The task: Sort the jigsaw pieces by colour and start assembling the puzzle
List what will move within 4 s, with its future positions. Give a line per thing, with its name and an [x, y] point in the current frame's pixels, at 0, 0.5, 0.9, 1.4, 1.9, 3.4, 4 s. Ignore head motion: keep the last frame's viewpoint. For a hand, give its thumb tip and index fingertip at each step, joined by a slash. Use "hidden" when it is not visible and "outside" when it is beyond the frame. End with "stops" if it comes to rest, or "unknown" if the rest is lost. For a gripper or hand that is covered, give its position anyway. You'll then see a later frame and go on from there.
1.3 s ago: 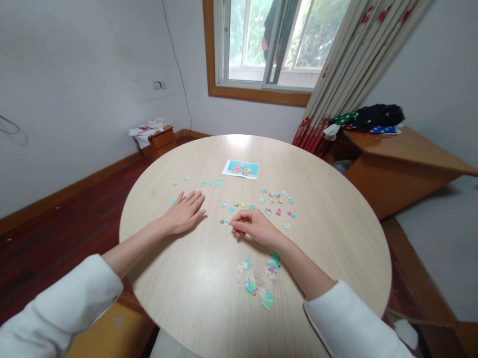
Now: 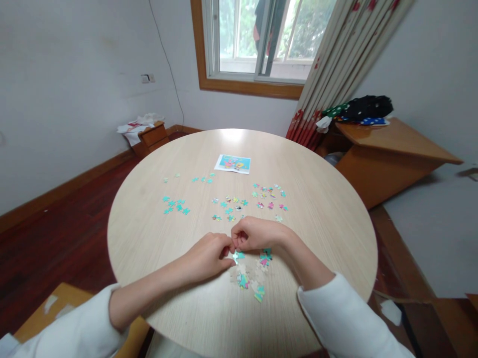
pale turquoise jigsaw piece: [235, 255] [235, 252] [198, 178] [196, 181] stops
left hand: [232, 262]/[230, 261] [230, 256]/[232, 260] [201, 179]/[196, 177] [197, 185]/[192, 181] [228, 269]/[227, 261] [221, 202]/[220, 192] [221, 202]/[223, 198]
right hand: [242, 248]/[239, 251] [246, 245]/[243, 249] [243, 266]/[235, 254] [239, 255]/[236, 253] [244, 267]/[238, 260] [238, 197]/[239, 191] [239, 197]/[236, 192]

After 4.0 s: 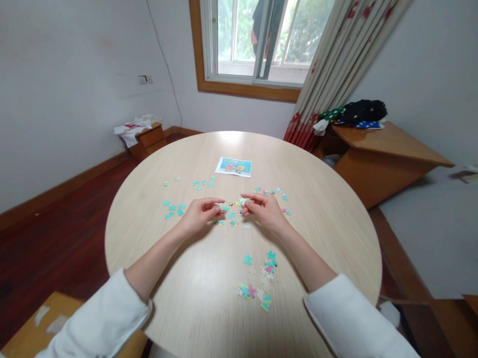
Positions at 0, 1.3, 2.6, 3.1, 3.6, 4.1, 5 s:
turquoise jigsaw piece: [248, 260] [248, 260] [248, 260] [245, 258] [236, 223] [206, 189] [192, 207]
pale green jigsaw piece: [223, 207] [171, 189] [178, 188] stops
left hand: [225, 207]/[226, 203] [173, 188]/[164, 194] [179, 186]/[180, 188] [182, 182]/[181, 183] [240, 228]/[237, 235] [206, 192]/[209, 189] [192, 209]/[196, 209]
right hand: [243, 202]/[239, 197] [243, 202]/[241, 197] [256, 259]/[243, 260] [257, 258]/[250, 260] [235, 227]/[236, 229] [250, 277]/[237, 266] [251, 275]/[245, 272]

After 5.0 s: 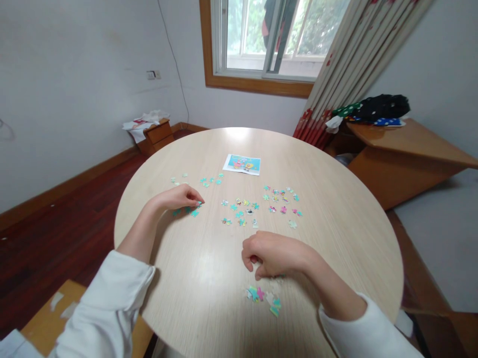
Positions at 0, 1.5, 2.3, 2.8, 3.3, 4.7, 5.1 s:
turquoise jigsaw piece: hidden [241, 217] [188, 175] [212, 185] [216, 183] hidden hidden
turquoise and white jigsaw piece: hidden hidden hidden hidden [244, 279] [220, 186] [211, 180]
left hand: [199, 206]/[203, 206] [243, 214]/[236, 227] [188, 175]/[185, 177] [210, 186]/[208, 189] [213, 185]/[212, 188] [225, 186]/[219, 195] [215, 181]/[212, 182]
right hand: [260, 278]/[253, 274] [241, 222]/[242, 227] [252, 288]/[241, 276] [250, 294]/[241, 283] [252, 286]/[246, 283] [247, 211]/[254, 225] [250, 207]/[255, 221]

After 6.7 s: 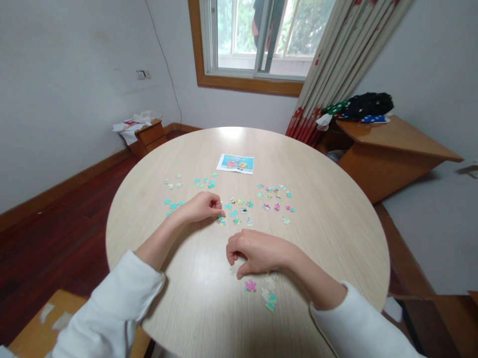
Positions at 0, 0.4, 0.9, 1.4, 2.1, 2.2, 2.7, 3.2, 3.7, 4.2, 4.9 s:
bright pink jigsaw piece: [250, 285] [250, 285] [250, 285] [250, 285] [250, 285] [250, 285] [250, 285] [251, 278] [250, 275] [253, 266] [255, 232]
pink and white jigsaw piece: [273, 268] [273, 268] [273, 268] [273, 268] [273, 268] [273, 268] [273, 268] [273, 263] [273, 259] [298, 197] [290, 196]
yellow patterned jigsaw piece: hidden [231, 249] [228, 233] [242, 203] [248, 197] stops
left hand: [225, 214]/[217, 214] [222, 216]/[220, 215] [220, 209]/[221, 210] [220, 210]/[222, 208] [220, 211]/[222, 211] [220, 211]/[222, 211] [250, 283]/[252, 270] [252, 297]/[253, 286] [248, 285]/[248, 281] [250, 274]/[251, 276] [258, 234]/[252, 229]
right hand: [238, 278]/[233, 267] [234, 250]/[231, 254] [232, 228]/[224, 233] [244, 207]/[243, 204] [248, 194]/[247, 194] [249, 194]/[248, 192] [253, 220]/[252, 223] [277, 273]/[268, 261] [271, 262]/[272, 267] [297, 195]/[294, 194] [284, 197]/[283, 201]

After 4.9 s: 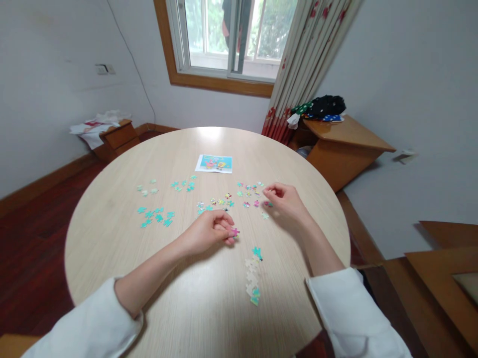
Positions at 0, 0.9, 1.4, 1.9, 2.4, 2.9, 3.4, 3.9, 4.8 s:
bright pink jigsaw piece: [235, 232] [277, 191] stops
dark multicoloured jigsaw piece: hidden hidden hidden [250, 250] [233, 212] [232, 214] [203, 194] [206, 196] hidden
left hand: [239, 232]/[233, 228] [237, 231]/[231, 235] [256, 268]/[257, 261] [253, 256]/[255, 251] [232, 213]/[235, 213] [231, 210]/[231, 220] [201, 190]/[200, 197] [202, 192]/[201, 198] [221, 208]/[218, 213]
right hand: [261, 193]/[261, 197] [277, 189]/[277, 190] [273, 188]/[276, 187] [272, 180]/[272, 184] [233, 217]/[227, 213] [234, 212]/[231, 214] [260, 260]/[247, 250] [258, 253]/[252, 252] [253, 240]/[253, 241]

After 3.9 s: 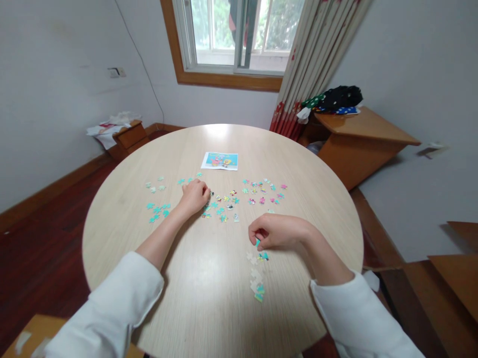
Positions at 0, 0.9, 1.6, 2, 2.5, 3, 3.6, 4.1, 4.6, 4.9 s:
turquoise jigsaw piece: [258, 243] hidden [234, 211] [226, 204] [195, 184] [158, 196] [157, 203] stops
left hand: [207, 189]/[207, 195] [226, 205]/[222, 210] [235, 210]/[233, 222] [227, 200]/[224, 210] [194, 186]/[192, 192] [160, 195]/[151, 201] [160, 205]/[150, 206] [159, 205]/[148, 206] [164, 187]/[149, 193] [169, 174]/[156, 186]
right hand: [262, 250]/[257, 249] [258, 237]/[257, 239] [234, 213]/[240, 213] [236, 206]/[242, 211] [239, 203]/[245, 213] [239, 205]/[246, 215] [237, 209]/[245, 220] [236, 220]/[242, 226] [254, 262]/[244, 253] [251, 258]/[246, 254]

